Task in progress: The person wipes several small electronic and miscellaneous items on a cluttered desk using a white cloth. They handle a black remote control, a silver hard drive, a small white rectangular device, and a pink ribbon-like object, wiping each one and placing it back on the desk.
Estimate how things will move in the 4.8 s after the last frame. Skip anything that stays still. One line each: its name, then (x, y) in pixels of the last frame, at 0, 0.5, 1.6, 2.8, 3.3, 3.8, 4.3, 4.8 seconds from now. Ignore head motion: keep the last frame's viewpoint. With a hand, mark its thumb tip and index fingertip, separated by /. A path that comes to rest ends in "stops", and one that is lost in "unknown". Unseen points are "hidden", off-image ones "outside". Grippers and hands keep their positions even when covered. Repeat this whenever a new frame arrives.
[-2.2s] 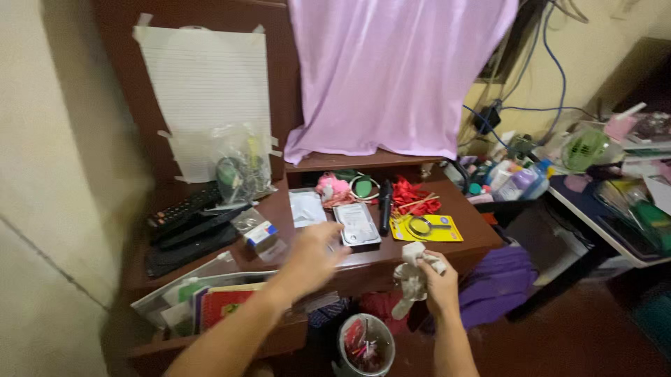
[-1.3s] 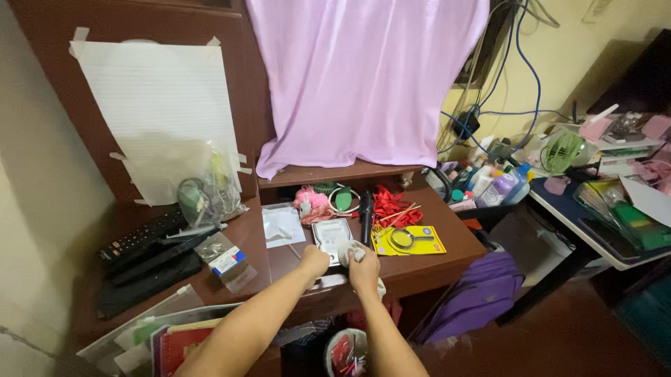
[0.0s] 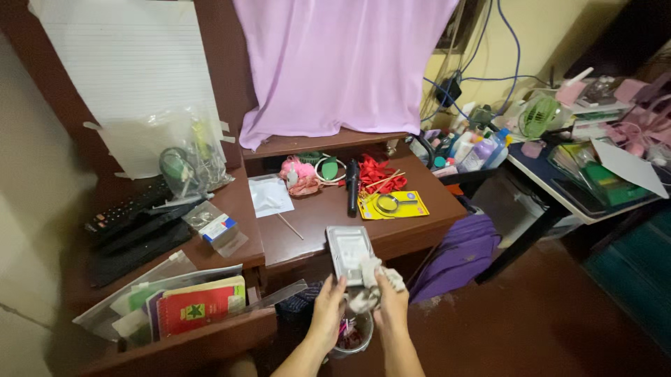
white cloth: (375, 285) (385, 315) (333, 283) (353, 278) (368, 245) (367, 247) (383, 265) (378, 265)
silver hard drive: (351, 254) (356, 277) (351, 270) (361, 274) (352, 286) (355, 286) (361, 290) (368, 305)
left hand: (343, 282)/(345, 276) (336, 289)/(341, 281) (319, 281)/(329, 277) (331, 279)/(339, 280) (351, 298)/(351, 286) (358, 301)/(356, 286) (352, 299)/(348, 288) (350, 285)/(351, 283)
right hand: (377, 272)/(377, 267) (388, 301)/(384, 298) (337, 311)/(332, 279) (340, 311)/(338, 281) (368, 255)/(367, 243) (368, 254)/(367, 242) (389, 268)/(384, 260) (384, 266)/(380, 262)

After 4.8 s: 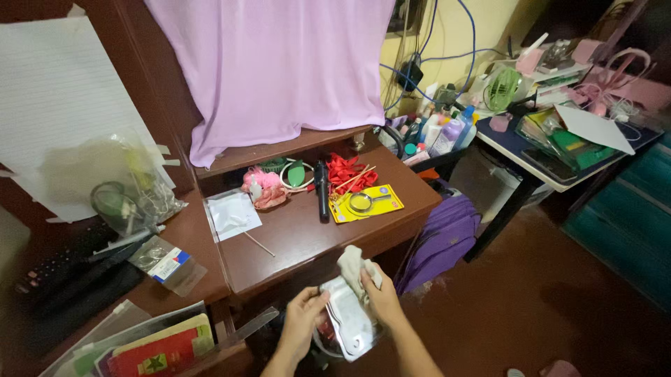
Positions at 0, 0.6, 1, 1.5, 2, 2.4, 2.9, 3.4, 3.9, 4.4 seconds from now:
white cloth: (355, 271) (340, 287) (341, 289) (362, 270) (343, 300) (319, 311) (322, 324) (385, 294) (381, 265) (332, 276)
silver hard drive: (349, 316) (339, 313) (338, 302) (331, 301) (331, 314) (329, 330) (325, 306) (336, 314) (341, 306) (232, 270)
left hand: (327, 297)/(330, 294) (326, 310)/(329, 303) (297, 292)/(320, 291) (314, 300)/(317, 296) (322, 291)/(330, 291) (308, 305)/(330, 295) (298, 305)/(324, 301) (316, 299)/(344, 296) (353, 322)/(347, 287) (252, 291)/(240, 240)
right hand: (361, 272)/(357, 268) (353, 301)/(354, 287) (324, 325)/(310, 292) (365, 278)/(370, 267) (342, 324)/(341, 301) (327, 310)/(324, 284) (323, 344)/(312, 314) (400, 286)/(392, 277) (404, 250)/(385, 250) (331, 255)/(329, 246)

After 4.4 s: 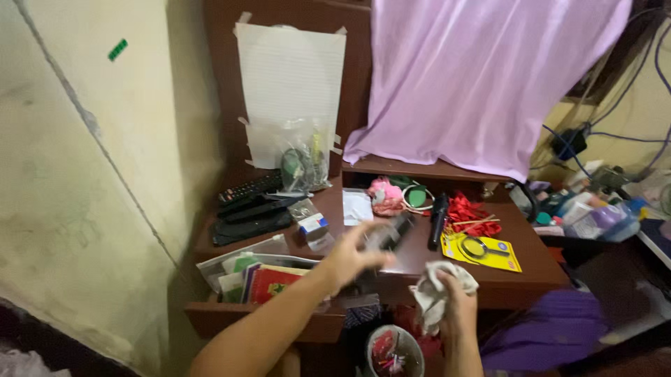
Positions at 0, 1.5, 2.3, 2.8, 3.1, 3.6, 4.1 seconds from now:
white cloth: (436, 291) (362, 271) (386, 270) (437, 289) (452, 319) (440, 349) (416, 335)
silver hard drive: (384, 241) (331, 213) stops
left hand: (394, 262)/(389, 223) (293, 248)/(281, 199) (286, 231)/(265, 183) (396, 267)/(399, 241) (455, 349)/(455, 341) (402, 277)/(387, 259) (375, 271)/(374, 287)
right hand: (442, 272)/(440, 265) (338, 237)/(353, 211) (370, 232)/(373, 226) (447, 272)/(439, 267) (457, 305)/(452, 308) (444, 322)/(438, 327) (421, 309)/(414, 312)

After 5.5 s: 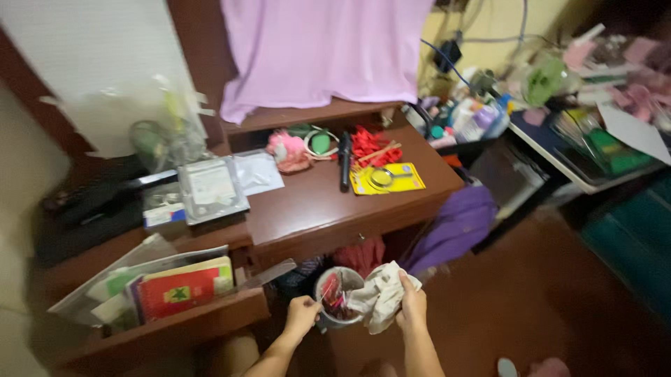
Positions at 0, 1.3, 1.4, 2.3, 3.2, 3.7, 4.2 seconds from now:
white cloth: (382, 294) (355, 245) (354, 238) (294, 207) (295, 206) (293, 207) (339, 174)
white plastic packet: (257, 173) (257, 173) (257, 173) (257, 173) (262, 177) (263, 158) (320, 189)
left hand: (321, 303)/(320, 309) (364, 284)/(360, 274) (343, 243)/(340, 234) (266, 157)/(261, 154) (260, 160)/(257, 162) (251, 147)/(252, 146) (327, 167)/(325, 173)
right hand: (401, 272)/(395, 272) (362, 229)/(360, 228) (351, 218)/(354, 217) (287, 218)/(292, 198) (289, 220)/(294, 198) (298, 217)/(298, 204) (327, 188)/(336, 163)

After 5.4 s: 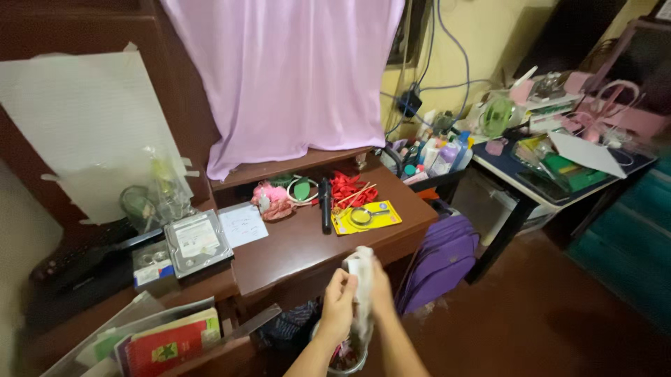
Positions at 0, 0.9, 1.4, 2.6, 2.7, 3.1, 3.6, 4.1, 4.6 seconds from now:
white cloth: (363, 285) (385, 302) (366, 287) (354, 269) (364, 259) (371, 275) (373, 297) (368, 299) (380, 299)
white plastic packet: (350, 283) (358, 285) (344, 282) (334, 277) (342, 277) (354, 280) (358, 270) (350, 270) (346, 278)
left hand: (354, 277)/(355, 287) (342, 274)/(342, 274) (337, 280)/(350, 278) (331, 281)/(342, 270) (331, 279)/(344, 270) (341, 278)/(357, 272) (348, 276)/(358, 277) (351, 277)/(355, 276) (348, 281)/(344, 273)
right hand: (362, 262)/(356, 256) (368, 285)/(365, 280) (369, 318)/(357, 305) (344, 282)/(350, 259) (354, 268)/(359, 251) (374, 263)/(373, 257) (385, 279)/(386, 269) (376, 284)/(379, 273) (396, 279)/(391, 276)

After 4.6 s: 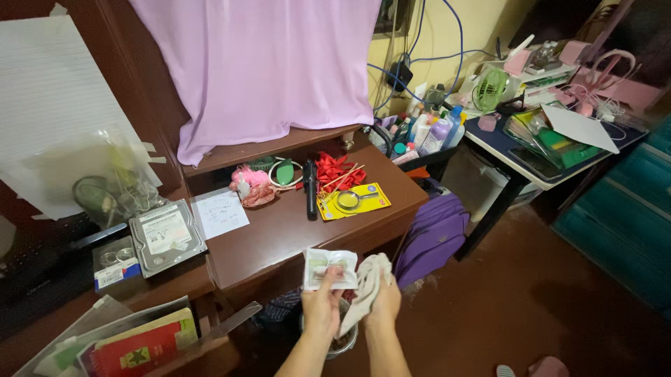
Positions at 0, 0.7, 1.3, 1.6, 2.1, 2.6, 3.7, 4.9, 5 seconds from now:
white cloth: (367, 288) (354, 278) (328, 271) (261, 257) (239, 269) (287, 251) (284, 243) (333, 252) (337, 257)
white plastic packet: (330, 269) (330, 273) (275, 256) (149, 247) (110, 253) (108, 242) stops
small silvery trinket: (243, 188) (243, 188) (243, 188) (243, 188) (243, 188) (243, 188) hidden (318, 221) (322, 220)
left hand: (333, 272)/(329, 263) (347, 279)/(345, 271) (282, 264)/(282, 256) (149, 247)/(134, 233) (105, 247)/(38, 196) (193, 228)/(179, 208) (246, 186)/(242, 183) (334, 237)/(321, 222) (336, 237)/(324, 223)
right hand: (384, 267)/(378, 263) (361, 255)/(356, 260) (337, 241)/(332, 236) (256, 227)/(255, 230) (231, 239)/(231, 241) (290, 223)/(293, 221) (292, 227)/(293, 220) (357, 246)/(337, 238) (355, 257)/(343, 243)

